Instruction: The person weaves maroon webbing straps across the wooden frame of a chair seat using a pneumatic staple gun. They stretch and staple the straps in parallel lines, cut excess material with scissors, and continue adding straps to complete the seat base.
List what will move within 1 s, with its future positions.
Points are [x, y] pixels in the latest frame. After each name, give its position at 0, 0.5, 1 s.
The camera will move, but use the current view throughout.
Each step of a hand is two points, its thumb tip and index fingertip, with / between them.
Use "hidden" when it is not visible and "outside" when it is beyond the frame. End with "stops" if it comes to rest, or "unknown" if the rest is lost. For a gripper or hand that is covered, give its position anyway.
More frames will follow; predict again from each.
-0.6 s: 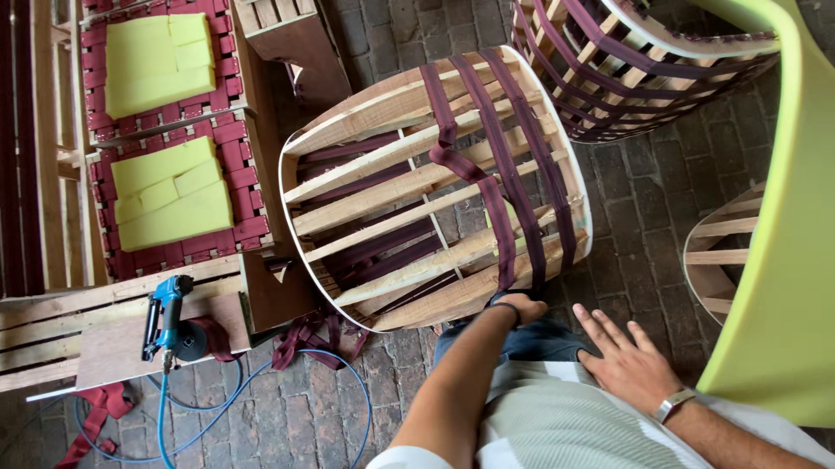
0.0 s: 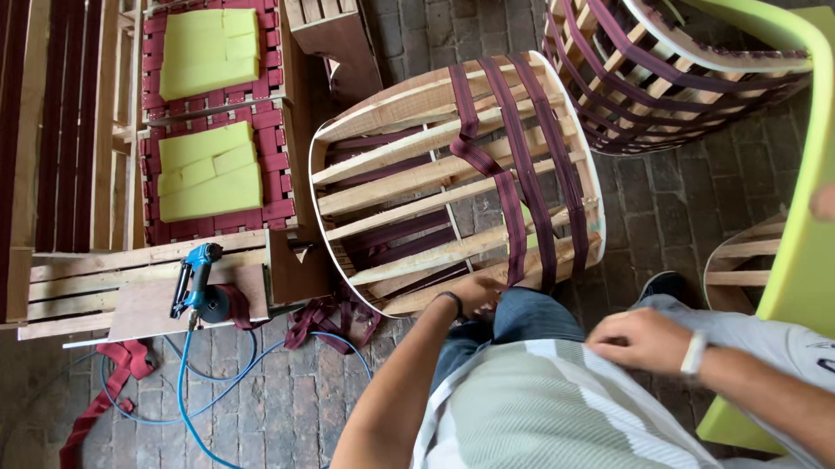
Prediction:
left hand: [506, 305]/[514, 290] [541, 356]/[551, 323] [546, 328]/[542, 324]
right hand: [598, 350]/[586, 343] [575, 371]/[599, 360] [595, 376]/[604, 368]

